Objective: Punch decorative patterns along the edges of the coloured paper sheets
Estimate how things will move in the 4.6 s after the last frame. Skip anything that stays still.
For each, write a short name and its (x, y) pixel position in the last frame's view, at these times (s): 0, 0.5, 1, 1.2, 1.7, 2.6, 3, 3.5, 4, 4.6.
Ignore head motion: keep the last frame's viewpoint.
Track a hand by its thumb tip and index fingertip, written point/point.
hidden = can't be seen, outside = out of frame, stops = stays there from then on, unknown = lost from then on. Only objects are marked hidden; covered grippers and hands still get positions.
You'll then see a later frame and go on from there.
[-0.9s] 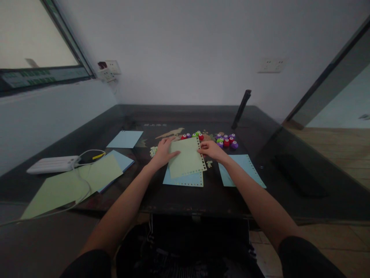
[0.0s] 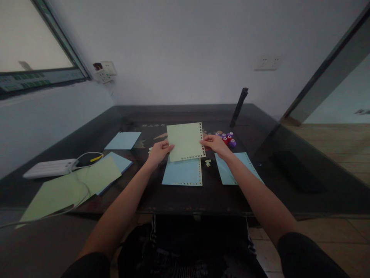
light green punched paper sheet: (186, 141) (187, 144) (187, 144) (188, 144) (187, 144) (167, 131) (167, 131) (185, 131) (191, 134) (194, 135)
green craft punch: hidden hidden hidden hidden hidden (192, 135) (192, 137) (213, 144) (209, 151) (208, 152)
left hand: (174, 146)/(175, 146) (180, 153)/(179, 157) (182, 158)/(180, 161) (182, 159)/(180, 160) (181, 159)/(180, 160) (171, 145)/(171, 145) (171, 145)/(172, 147) (192, 146)/(191, 144) (197, 151)/(196, 149) (200, 154)/(200, 154)
right hand: (199, 142)/(203, 143) (201, 139)/(204, 140) (201, 139)/(204, 140) (200, 139)/(204, 141) (203, 135)/(203, 140) (194, 136)/(191, 133) (191, 138)/(191, 135) (209, 146)/(208, 139) (209, 154)/(209, 147) (208, 154)/(209, 149)

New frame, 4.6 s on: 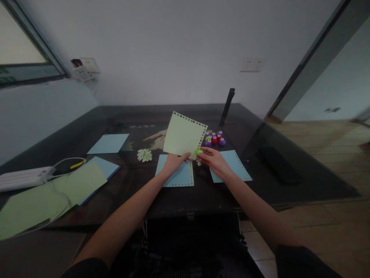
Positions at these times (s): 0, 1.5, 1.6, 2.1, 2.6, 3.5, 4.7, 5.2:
left hand: (191, 154)/(190, 154) (190, 156)/(191, 157) (190, 156)/(191, 158) (190, 156)/(191, 160) (191, 157)/(192, 156) (193, 157)/(194, 162) (187, 153)/(190, 160) (188, 153)/(190, 162)

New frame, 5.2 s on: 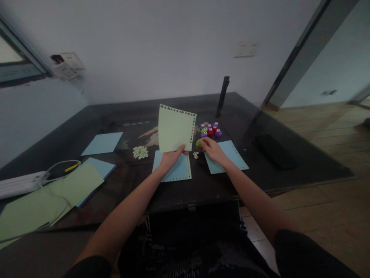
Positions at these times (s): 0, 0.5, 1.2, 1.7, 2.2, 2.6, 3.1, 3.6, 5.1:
light green punched paper sheet: (176, 129) (176, 129) (182, 129) (181, 127) (184, 128) (186, 129) (192, 131) (201, 136) (224, 156)
green craft punch: (199, 144) (198, 145) (201, 146) (203, 141) (214, 136) (213, 135) hidden hidden (213, 136)
left hand: (183, 147)/(186, 155) (184, 146)/(186, 156) (183, 147)/(183, 154) (181, 145)/(181, 153) (181, 145)/(179, 150) (183, 144)/(180, 149) (185, 145)/(184, 150) (185, 144)/(186, 147) (208, 161)/(207, 158)
right hand: (198, 141)/(198, 144) (197, 143)/(197, 145) (197, 144)/(197, 141) (199, 145)/(199, 137) (213, 137)/(212, 134) (213, 137)/(210, 133) (209, 131)/(207, 133) (213, 136)/(212, 138) (238, 154)/(236, 152)

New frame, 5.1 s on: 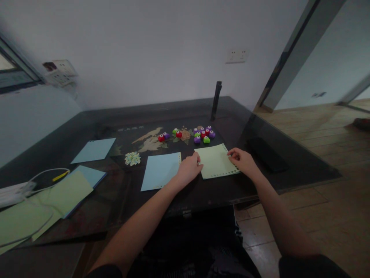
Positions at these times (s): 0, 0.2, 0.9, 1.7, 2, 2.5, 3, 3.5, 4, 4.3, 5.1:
light blue punched paper sheet: (161, 170) (161, 170) (161, 170) (161, 170) (161, 170) (161, 170) (158, 172) (156, 171) (159, 155) (161, 151) (161, 143)
left hand: (201, 166)/(200, 163) (201, 166)/(199, 163) (202, 166)/(201, 164) (199, 162)/(197, 163) (180, 149)/(177, 149) (159, 167)/(157, 154) (159, 168)/(158, 155) (160, 168)/(155, 156) (155, 156)/(157, 154) (159, 161)/(160, 164) (156, 154)/(155, 162)
right hand: (230, 158)/(228, 156) (230, 158)/(228, 156) (231, 157)/(229, 156) (231, 157)/(229, 156) (230, 152)/(228, 151) (176, 160)/(176, 152) (176, 160)/(175, 153) (174, 160)/(179, 158) (181, 146)/(182, 147) (183, 141)/(184, 141) (180, 153)/(180, 153)

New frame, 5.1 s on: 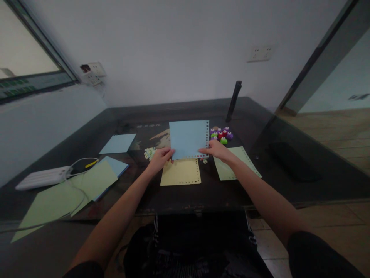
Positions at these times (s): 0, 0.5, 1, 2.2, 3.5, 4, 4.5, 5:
light blue punched paper sheet: (189, 140) (221, 127) (226, 125) (220, 126) (216, 131) stops
red craft punch: (178, 136) (178, 136) hidden (198, 147) stops
left hand: (175, 151)/(173, 158) (180, 152)/(181, 155) unknown
right hand: (198, 152)/(198, 152) (220, 144)/(222, 144) (222, 143)/(223, 143) (216, 144)/(217, 143) (214, 148)/(215, 148) stops

